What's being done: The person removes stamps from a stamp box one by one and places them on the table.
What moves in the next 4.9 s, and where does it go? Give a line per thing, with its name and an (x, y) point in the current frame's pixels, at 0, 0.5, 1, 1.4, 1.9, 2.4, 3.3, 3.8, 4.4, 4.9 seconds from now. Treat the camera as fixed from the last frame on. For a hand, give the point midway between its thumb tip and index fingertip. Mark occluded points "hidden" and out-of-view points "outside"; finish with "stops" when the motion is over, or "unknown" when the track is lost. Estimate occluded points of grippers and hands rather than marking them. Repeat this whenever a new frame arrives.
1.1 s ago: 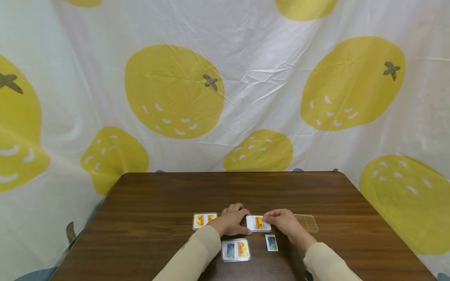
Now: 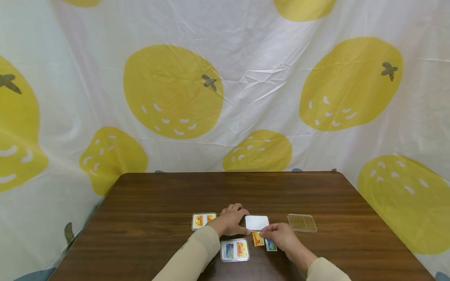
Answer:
right hand: (262, 229) (262, 230) (263, 229) (263, 228) (263, 226) (266, 222) (293, 208) (303, 212) (302, 217) (302, 219)

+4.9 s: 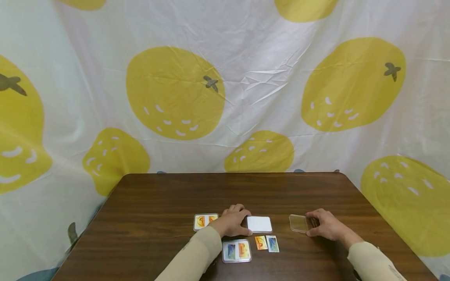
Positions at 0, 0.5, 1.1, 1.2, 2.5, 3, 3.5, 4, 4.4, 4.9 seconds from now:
clear plastic stamp box lid: (303, 224) (301, 222) (295, 220) (293, 219) (260, 218) (258, 219) (258, 220) stops
right hand: (304, 220) (302, 219) (297, 216) (295, 216) (264, 215) (263, 215) (265, 216) (266, 218) stops

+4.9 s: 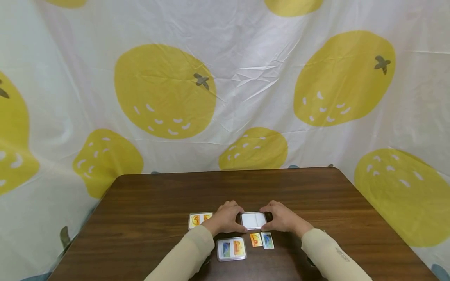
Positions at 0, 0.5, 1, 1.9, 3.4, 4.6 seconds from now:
left hand: (247, 218) (249, 216) (249, 217) (248, 216) (246, 216) (222, 209)
right hand: (261, 217) (263, 216) (263, 217) (262, 216) (262, 215) (247, 213)

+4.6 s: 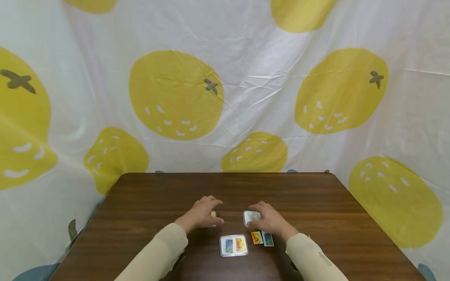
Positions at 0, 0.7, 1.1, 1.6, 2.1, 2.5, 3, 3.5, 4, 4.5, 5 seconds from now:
left hand: (225, 208) (210, 211) (204, 212) (201, 213) (202, 214) (203, 214) stops
right hand: (249, 212) (236, 213) (228, 214) (224, 211) (220, 212) (219, 213) stops

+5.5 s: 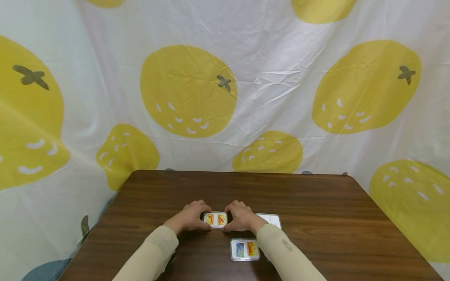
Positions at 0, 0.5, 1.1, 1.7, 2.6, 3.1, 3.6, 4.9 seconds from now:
clear plastic stamp box lid: (215, 219) (214, 218) (210, 216) (200, 214) (183, 216) (178, 217) (178, 217) (173, 219)
left hand: (215, 216) (213, 213) (209, 212) (201, 211) (184, 213) (180, 214) (180, 214) (181, 211)

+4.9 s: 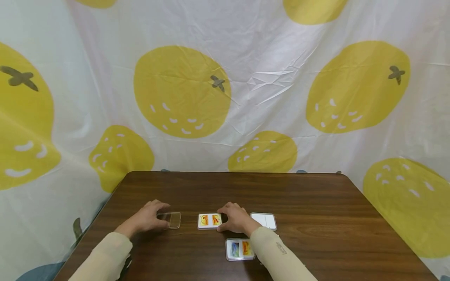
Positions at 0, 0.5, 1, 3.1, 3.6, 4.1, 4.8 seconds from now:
left hand: (176, 212) (184, 208) (195, 207) (206, 212) (205, 212) (206, 211) (203, 208)

